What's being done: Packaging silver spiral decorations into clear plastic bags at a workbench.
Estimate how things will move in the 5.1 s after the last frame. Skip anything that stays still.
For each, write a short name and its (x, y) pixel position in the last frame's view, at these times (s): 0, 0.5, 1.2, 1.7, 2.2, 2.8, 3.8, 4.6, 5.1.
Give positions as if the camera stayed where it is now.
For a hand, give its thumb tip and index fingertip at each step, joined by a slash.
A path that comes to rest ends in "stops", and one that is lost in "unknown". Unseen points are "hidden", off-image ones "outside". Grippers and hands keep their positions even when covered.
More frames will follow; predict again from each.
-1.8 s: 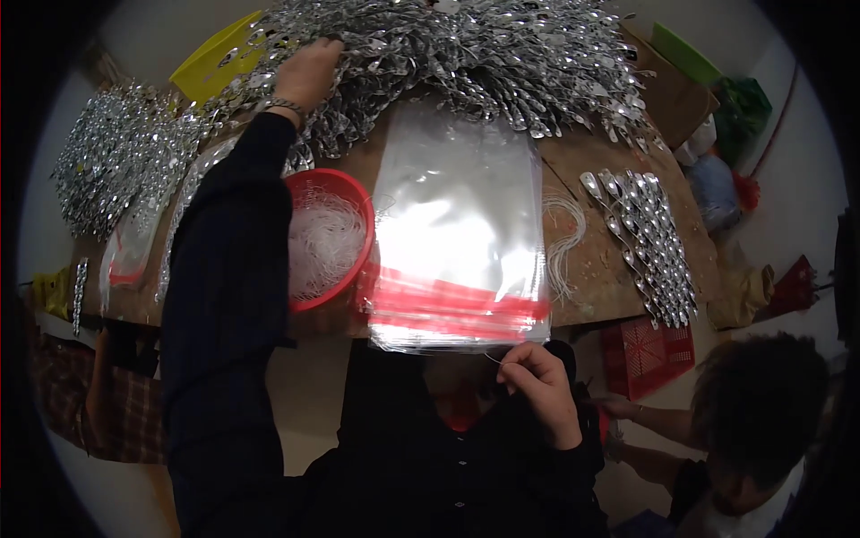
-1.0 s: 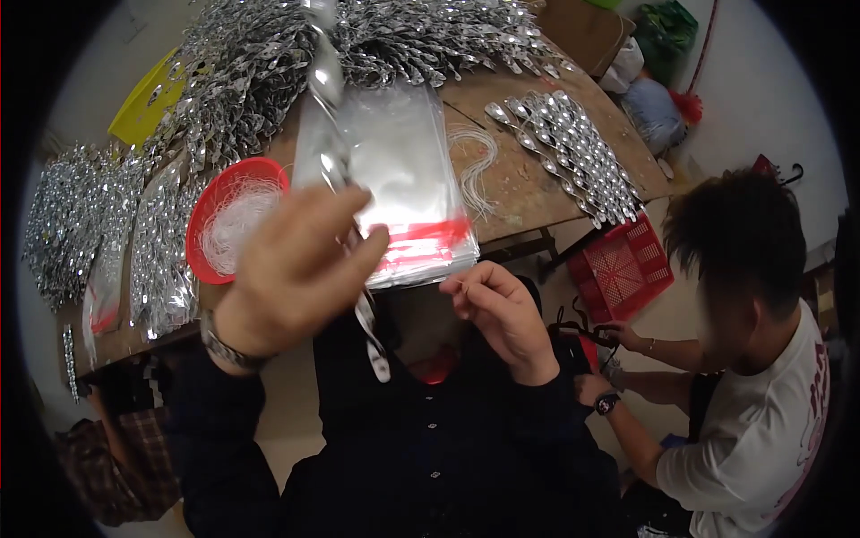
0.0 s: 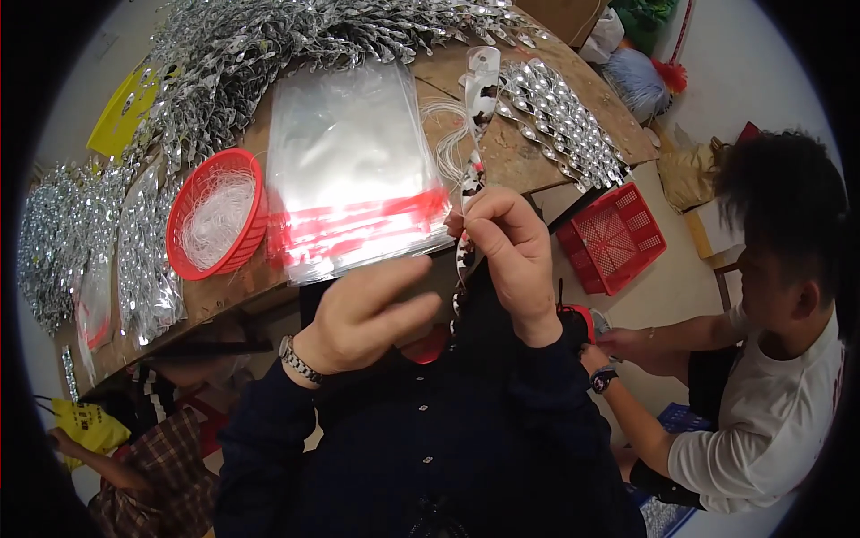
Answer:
silver spiral decoration: (472, 188) (427, 265) (431, 257) (446, 235) (444, 261) (413, 246) (421, 254) (430, 277) (426, 285)
thin white string: (460, 219) (472, 230) (488, 244) (491, 234) (459, 237) (440, 245) (434, 245) (435, 258) (429, 280)
left hand: (405, 310)/(426, 292) (418, 256)/(421, 218) (475, 286)/(483, 251) (471, 274)/(472, 260) (466, 302)/(468, 288) (404, 255)/(427, 240) (414, 264)/(431, 251) (424, 286)/(438, 271) (404, 282)/(419, 278)
right hand: (470, 228)/(467, 229) (432, 274)/(432, 273) (502, 268)/(498, 267) (514, 264)/(510, 260) (474, 237)/(468, 237) (453, 250)/(450, 250) (448, 254)/(447, 256) (448, 259)/(446, 257) (440, 282)/(440, 281)

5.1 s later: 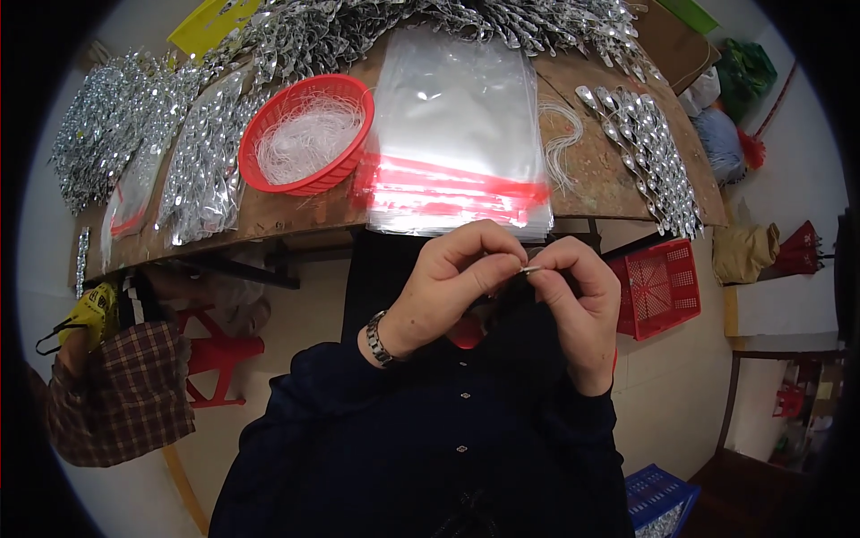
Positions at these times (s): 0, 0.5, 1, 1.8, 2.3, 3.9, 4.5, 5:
silver spiral decoration: (524, 272) (577, 327) (673, 397) (548, 140) (484, 154) (465, 138) stops
thin white string: (528, 268) hidden hidden hidden (492, 204) (502, 224) (477, 226) (476, 227)
left hand: (507, 262)/(520, 263) (560, 310)/(568, 307) (681, 379)/(703, 354) (587, 170)/(583, 156) (471, 196)/(469, 197) (441, 171)/(448, 173) (463, 198)/(471, 181) (466, 204)/(475, 184)
right hand: (536, 273)/(536, 272) (574, 322)/(587, 309) (661, 357)/(690, 358) (590, 178)/(603, 165) (515, 234)/(509, 210) (538, 229)/(532, 224) (486, 218)/(481, 198) (490, 217)/(483, 196)

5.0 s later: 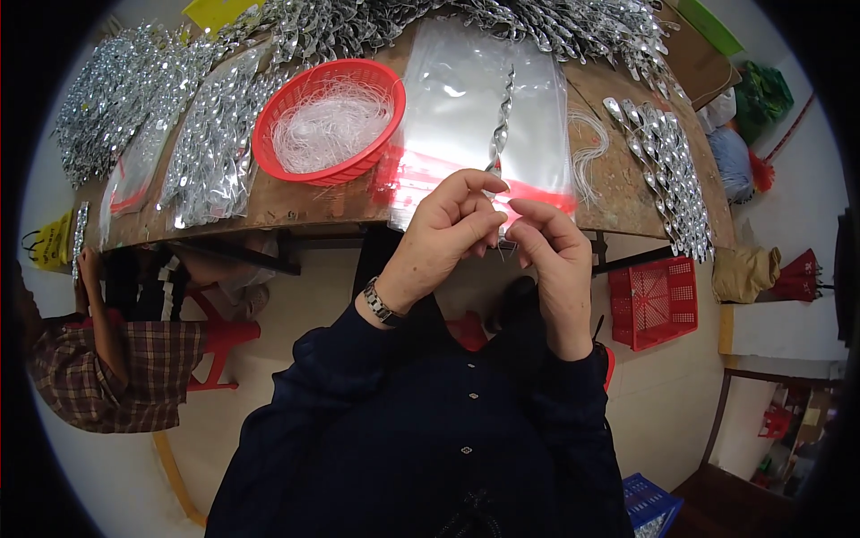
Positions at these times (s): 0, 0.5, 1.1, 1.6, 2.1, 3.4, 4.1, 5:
thin white string: (504, 235) (509, 230) (511, 227) (517, 226) (524, 234) stops
left hand: (497, 211)/(506, 191) (501, 225)/(509, 206) (498, 220)/(505, 219) (502, 222)/(508, 224) (512, 229)/(518, 234) unknown
right hand: (518, 226)/(512, 204) (516, 226)/(510, 225) (521, 231)/(534, 197) (536, 224)/(547, 194) (535, 224)/(546, 199) (541, 217)/(531, 210) (539, 220)/(530, 216) (558, 215)/(537, 215)

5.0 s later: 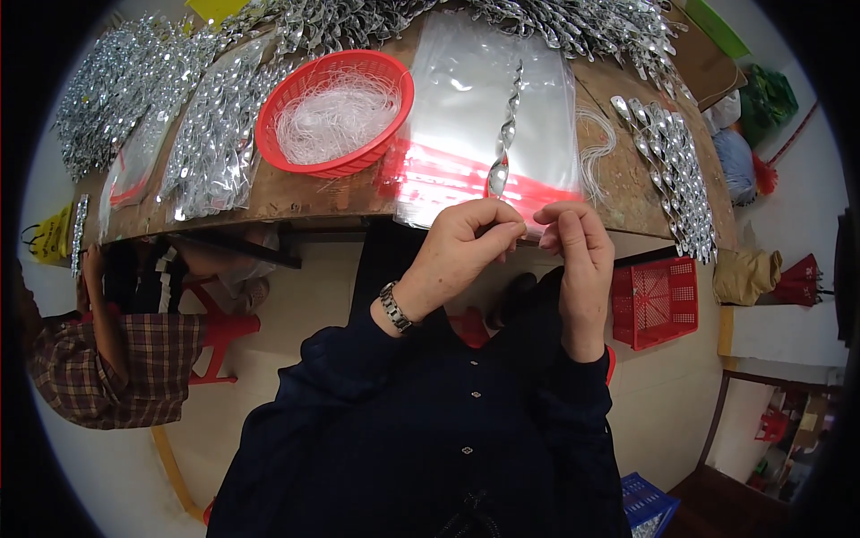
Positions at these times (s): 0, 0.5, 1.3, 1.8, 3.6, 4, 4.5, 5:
left hand: (517, 227)/(524, 231) (519, 234)/(521, 236) (523, 244)/(524, 242) (525, 230)/(528, 232) (516, 209)/(522, 214) (516, 214)/(524, 220) (517, 225)/(524, 232) (522, 223)/(526, 231)
right hand: (566, 212)/(545, 212) (549, 223)/(537, 237) (551, 236)/(548, 243) (569, 220)/(562, 229) (537, 223)/(540, 223) (544, 217)/(540, 219) stops

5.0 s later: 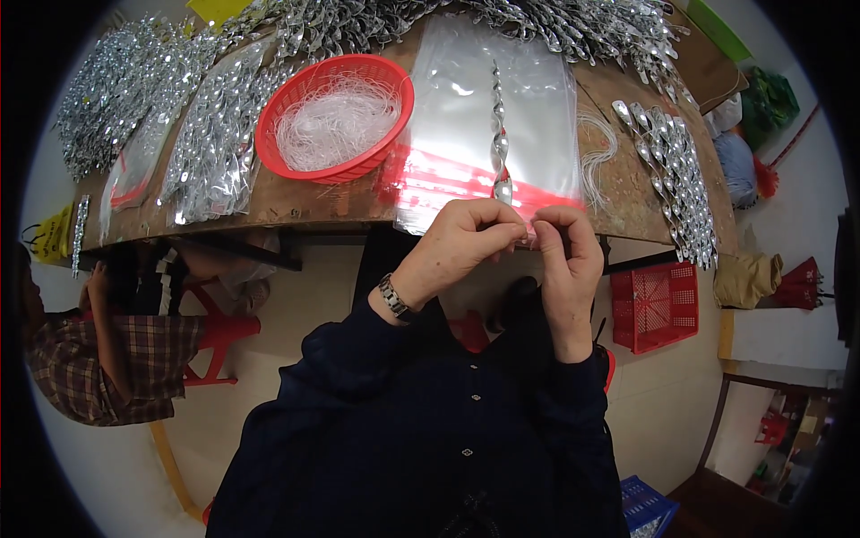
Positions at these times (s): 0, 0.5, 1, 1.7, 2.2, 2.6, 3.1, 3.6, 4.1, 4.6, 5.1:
thin white string: (531, 227) (531, 225) (530, 222) (531, 222) (529, 220) (527, 220) (526, 220) (532, 224) (552, 216) (544, 234) (543, 239)
left hand: (522, 230)/(526, 238) (522, 225)/(527, 228) (521, 225)/(527, 229) (519, 226)/(523, 226) (519, 220)/(526, 229) (517, 218)/(526, 228) (518, 220)/(526, 227) (519, 220)/(525, 226) (503, 209)/(505, 215) (526, 222)/(532, 229) (534, 233)/(535, 236)
right hand: (542, 224)/(539, 222) (539, 231)/(541, 226) (540, 230)/(541, 224) (539, 230)/(542, 226) (538, 227)/(539, 223) (534, 230)/(537, 226) (532, 228)/(536, 226) (549, 223)/(543, 220) (631, 218)/(628, 220) (588, 214)/(581, 220) (579, 218)/(573, 223)

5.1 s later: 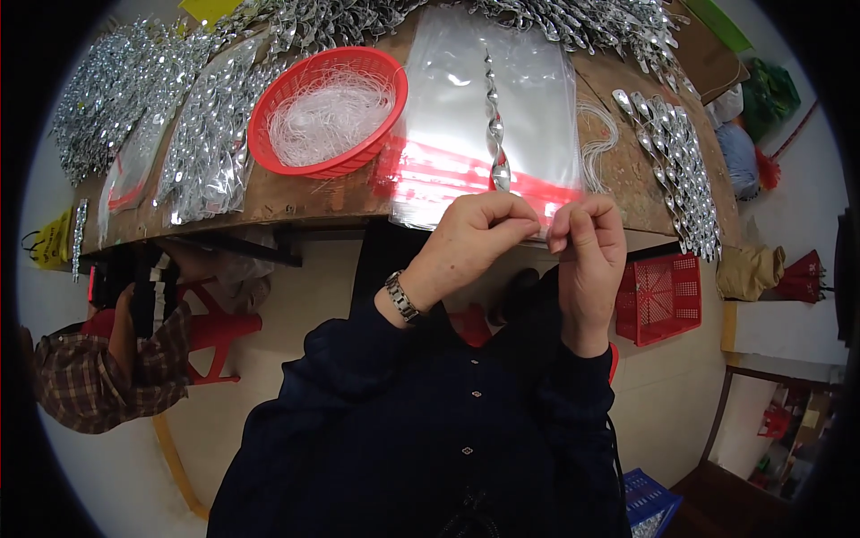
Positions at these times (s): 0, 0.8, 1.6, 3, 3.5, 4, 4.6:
silver spiral decoration: (496, 136) (488, 133) (500, 133) (680, 94) (663, 155) (668, 175) (668, 175)
thin white string: (544, 231) (550, 214) (535, 265) (644, 70) hidden hidden hidden
left hand: (534, 225)/(536, 228) (493, 204)/(499, 208) (515, 232)/(518, 238) (499, 240)/(514, 241) (500, 263)/(512, 264) (505, 280)/(516, 281) (515, 287)/(522, 289)
right hand: (581, 210)/(574, 214) (632, 208)/(626, 210) (533, 202)/(514, 164) (693, 123)/(696, 122) (655, 127)/(657, 128) (655, 249)/(644, 246) (569, 323)/(576, 315)

